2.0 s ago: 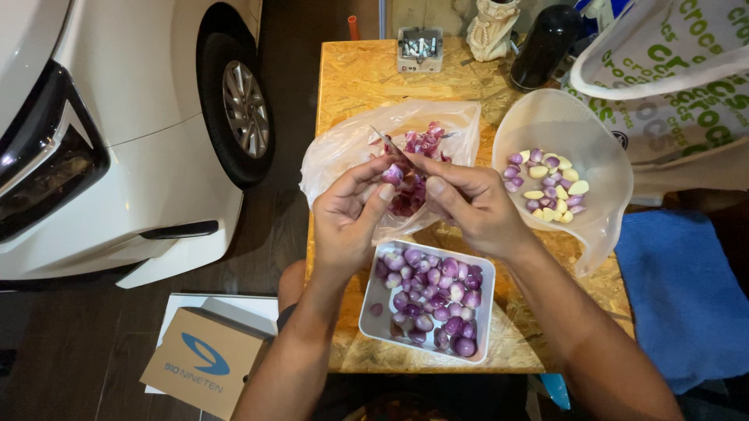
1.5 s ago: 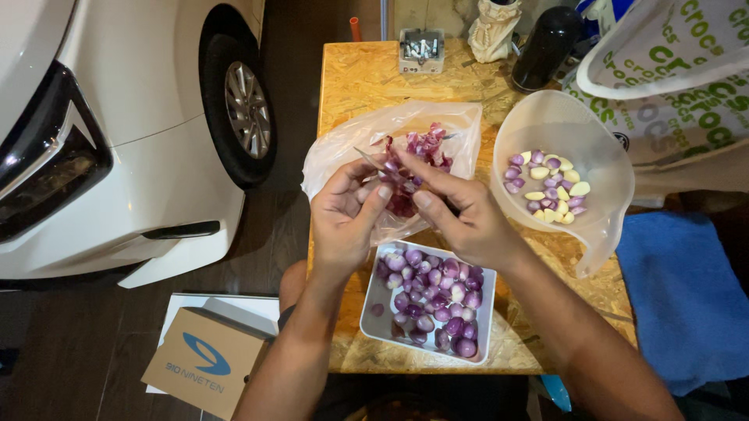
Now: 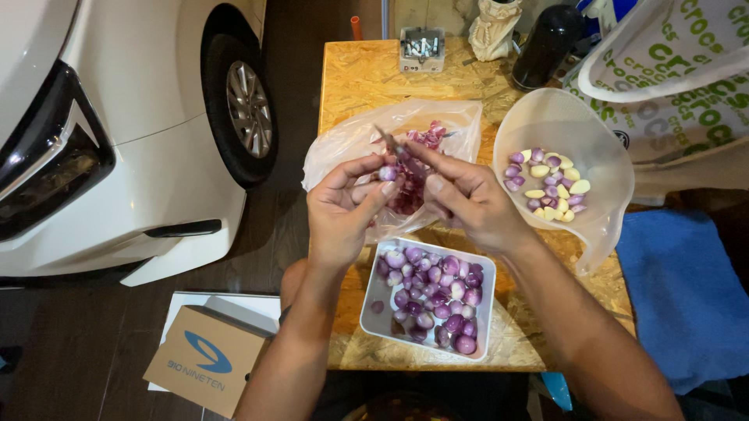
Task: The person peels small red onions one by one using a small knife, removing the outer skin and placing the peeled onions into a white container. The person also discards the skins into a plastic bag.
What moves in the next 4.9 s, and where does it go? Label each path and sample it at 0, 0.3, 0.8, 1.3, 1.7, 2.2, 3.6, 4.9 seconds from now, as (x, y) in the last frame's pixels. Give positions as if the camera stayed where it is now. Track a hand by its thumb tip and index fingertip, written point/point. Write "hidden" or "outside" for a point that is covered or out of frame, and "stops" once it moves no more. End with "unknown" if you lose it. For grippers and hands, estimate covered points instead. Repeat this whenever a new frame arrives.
small knife with wooden handle: (403, 154) (395, 171) (393, 170) (389, 173) (420, 150) (420, 164) (403, 170) (406, 170)
left hand: (386, 188)/(380, 160) (388, 189)/(383, 166) (382, 192)/(382, 163) (385, 192)/(380, 165) (384, 192)/(381, 165) (368, 168)/(375, 155) (381, 182)/(376, 168) (380, 181)/(368, 150)
right hand: (429, 182)/(408, 148) (420, 191)/(400, 163) (420, 189)/(399, 170) (417, 191)/(397, 172) (439, 170)/(417, 148) (420, 181)/(411, 137) (416, 189)/(392, 159) (411, 193)/(394, 149)

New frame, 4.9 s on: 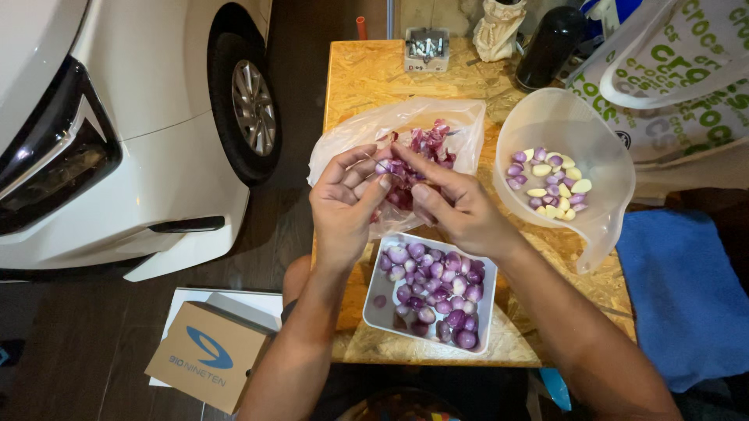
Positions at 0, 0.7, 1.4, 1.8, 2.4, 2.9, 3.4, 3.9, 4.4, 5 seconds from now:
small knife with wooden handle: (410, 171) (406, 172) (421, 148) (440, 170) (426, 174) (559, 284) (487, 250) stops
small red onion: (383, 168) (384, 171) (385, 170) (402, 207) (398, 272) hidden hidden hidden hidden hidden
left hand: (384, 181)/(372, 150) (387, 183)/(384, 156) (374, 174)/(383, 154) (403, 215)/(405, 199) (383, 281)/(384, 254) (374, 307)/(362, 284) (371, 307)/(364, 292) (375, 305)/(369, 287) (378, 310)/(377, 286) (380, 314)/(375, 288)
right hand: (415, 193)/(399, 150) (419, 187)/(401, 159) (442, 168)/(421, 145) (432, 174)/(427, 137) (435, 191)/(434, 162) (561, 297)/(570, 261) (480, 293)/(479, 272) (435, 289)/(432, 280) (423, 355)/(400, 319) (420, 360)/(409, 338)

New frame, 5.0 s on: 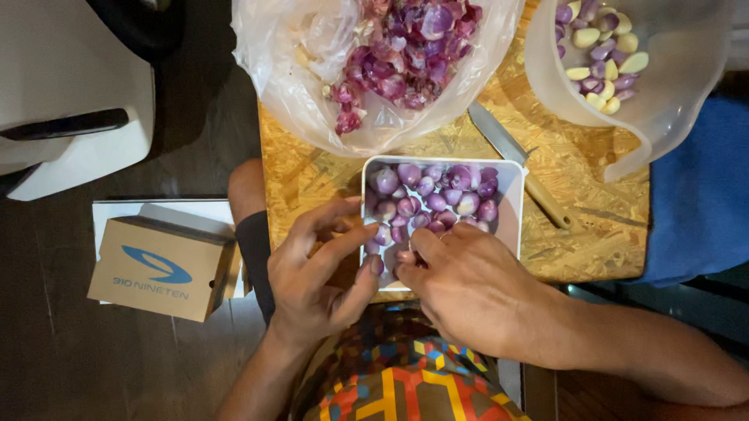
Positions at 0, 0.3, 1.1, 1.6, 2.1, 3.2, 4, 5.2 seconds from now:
white rectangular container of peeled onions: (441, 223) (444, 222) (441, 222) (438, 215) (446, 233) (433, 223) (427, 216) (433, 219)
left hand: (377, 255)/(370, 224) (379, 257)/(372, 226) (375, 256)/(363, 226) (368, 229)/(339, 175) (371, 263)/(355, 190) (377, 261)/(343, 204) (377, 258)/(380, 207) (379, 232)/(374, 198)
right hand: (425, 297)/(410, 271) (435, 303)/(398, 249) (415, 265)/(411, 256) outside (484, 240)/(501, 213) (433, 284)/(418, 232) (423, 268)/(424, 239) (534, 202)/(548, 163)

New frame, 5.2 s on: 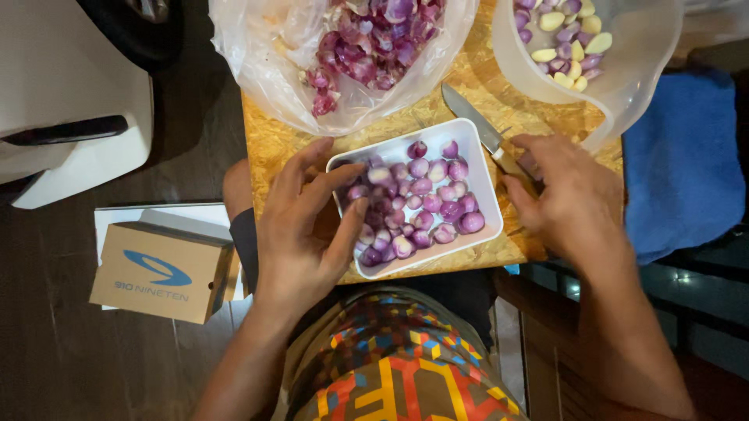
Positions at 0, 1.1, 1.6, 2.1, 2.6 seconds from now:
small knife with wooden handle: (493, 145) (675, 43) (633, 48) (464, 205) hidden
white rectangular container of peeled onions: (415, 198) (484, 173) (455, 273) stops
left hand: (362, 202)/(355, 167) (491, 263)/(469, 112) (331, 333)/(236, 306) (264, 385)/(182, 395) (282, 295)/(195, 285)
right hand: (510, 178)/(519, 138) (694, 85)/(734, 39) (714, 112)/outside (649, 232)/(637, 221) (370, 67)/outside

